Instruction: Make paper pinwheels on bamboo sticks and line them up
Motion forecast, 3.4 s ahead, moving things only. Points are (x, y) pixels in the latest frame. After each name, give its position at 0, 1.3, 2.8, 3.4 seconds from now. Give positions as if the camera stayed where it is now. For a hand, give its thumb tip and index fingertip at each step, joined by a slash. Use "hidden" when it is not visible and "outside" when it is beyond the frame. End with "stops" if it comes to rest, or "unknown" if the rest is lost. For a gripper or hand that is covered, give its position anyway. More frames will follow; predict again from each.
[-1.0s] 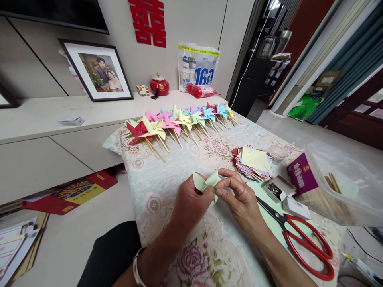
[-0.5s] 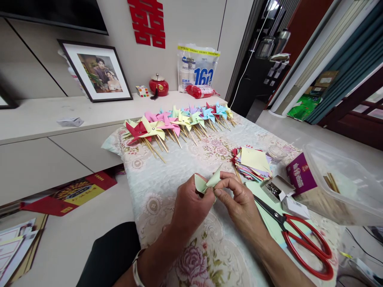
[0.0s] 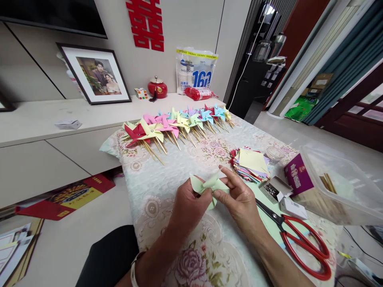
right hand: (214, 188)/(219, 167) (216, 189)/(214, 194) (213, 190)/(219, 166) (213, 190)/(217, 170)

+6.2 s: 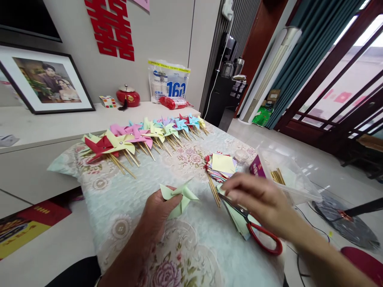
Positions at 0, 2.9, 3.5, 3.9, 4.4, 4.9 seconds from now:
light green paper pinwheel: (180, 196) (181, 194) (171, 185) (177, 188) (182, 195) (185, 214)
bamboo stick: hidden hidden (184, 206) (168, 213) (186, 205) (170, 192)
left hand: (185, 194)/(178, 195) (184, 191)/(179, 191) (178, 185)/(172, 184) (179, 188)/(173, 188) (187, 197)/(182, 195) (157, 179)/(170, 183)

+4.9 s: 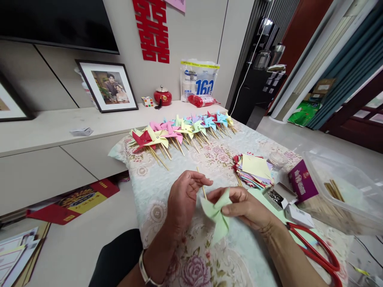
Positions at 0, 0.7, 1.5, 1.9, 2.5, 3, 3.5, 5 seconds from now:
light green paper pinwheel: (217, 214) (208, 238) (236, 212) (242, 206) (244, 206) (243, 206) (245, 206) (247, 208)
bamboo stick: (203, 188) (207, 191) (216, 180) (225, 185) (229, 191) (229, 191) (229, 194) (229, 195)
left hand: (191, 173)/(203, 179) (206, 173)/(207, 172) (219, 181)/(218, 179) (228, 185)/(228, 185) (232, 189)/(229, 191) (233, 190)/(228, 193) (230, 193)/(228, 196) (226, 198)/(230, 203)
right hand: (223, 214)/(212, 202) (214, 239)/(217, 230) (229, 209)/(230, 212) (235, 195)/(233, 200) (236, 195)/(233, 198) (236, 196)/(234, 201) (238, 196)/(235, 203) (239, 199)/(238, 205)

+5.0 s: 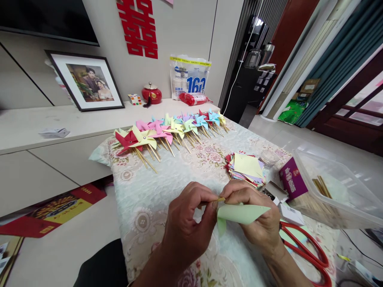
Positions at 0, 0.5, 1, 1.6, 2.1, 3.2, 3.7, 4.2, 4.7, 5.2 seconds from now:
light green paper pinwheel: (238, 214) (240, 214) (241, 215) (238, 211) (239, 209) (206, 193) (202, 186) (204, 188) (202, 188) (205, 190)
bamboo stick: (219, 200) (220, 201) (219, 202) (219, 201) (219, 202) (198, 219) (194, 219) (198, 221) (204, 222) (208, 226)
left hand: (215, 203)/(220, 209) (216, 204)/(222, 208) (215, 205)/(223, 210) (216, 204)/(224, 208) (215, 206)/(226, 207) (213, 205)/(210, 199) (208, 200)/(205, 193) (214, 201)/(208, 197) (214, 200)/(208, 191) (217, 203)/(210, 192)
right hand: (230, 203)/(228, 211) (228, 204)/(228, 210) (229, 205)/(223, 203) (231, 200)/(222, 201) (229, 199)/(224, 201) (223, 189)/(212, 184) (224, 184)/(223, 170) (214, 196)/(211, 194) (209, 199)/(206, 190) (208, 199)/(205, 191)

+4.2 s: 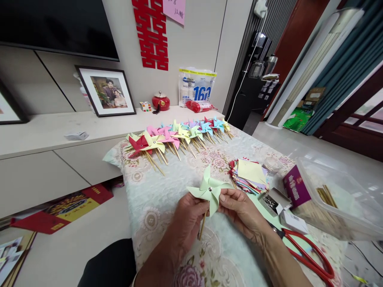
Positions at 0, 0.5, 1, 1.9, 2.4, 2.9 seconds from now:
light green paper pinwheel: (209, 190) (207, 190) (210, 192) (223, 196) (191, 178) (185, 178)
bamboo stick: (203, 221) (208, 222) (212, 226) (211, 229) (203, 208) (199, 198)
left hand: (218, 203)/(213, 199) (218, 201)/(213, 193) (221, 204)/(214, 195) (222, 212)/(219, 203) (203, 189)/(201, 187) (197, 186)/(192, 181)
right hand: (219, 198)/(216, 196) (214, 201)/(211, 193) (212, 200)/(210, 194) (223, 193)/(226, 173) (209, 200)/(208, 206) (202, 211)/(206, 216)

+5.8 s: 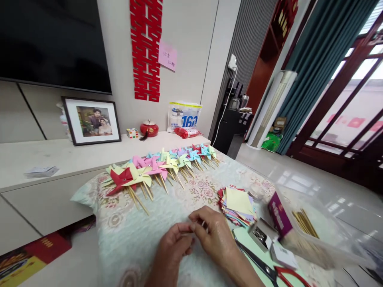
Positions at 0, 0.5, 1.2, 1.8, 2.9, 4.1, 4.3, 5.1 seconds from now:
pale yellow paper square: (239, 200) (239, 200) (239, 200) (239, 200) (237, 196) (202, 231) (206, 231) (196, 237)
left hand: (195, 234)/(193, 230) (197, 236)/(194, 232) (201, 226)/(197, 221) (205, 233)/(202, 229) (206, 237)/(204, 234) (192, 236)/(191, 216) (193, 235)/(197, 234) (187, 248)/(191, 250)
right hand: (195, 226)/(188, 224) (208, 228)/(200, 224) (223, 216)/(217, 212) (237, 209)/(235, 200) (243, 205)/(238, 205) (217, 220)/(212, 223) (213, 226)/(209, 222) (207, 245)/(199, 231)

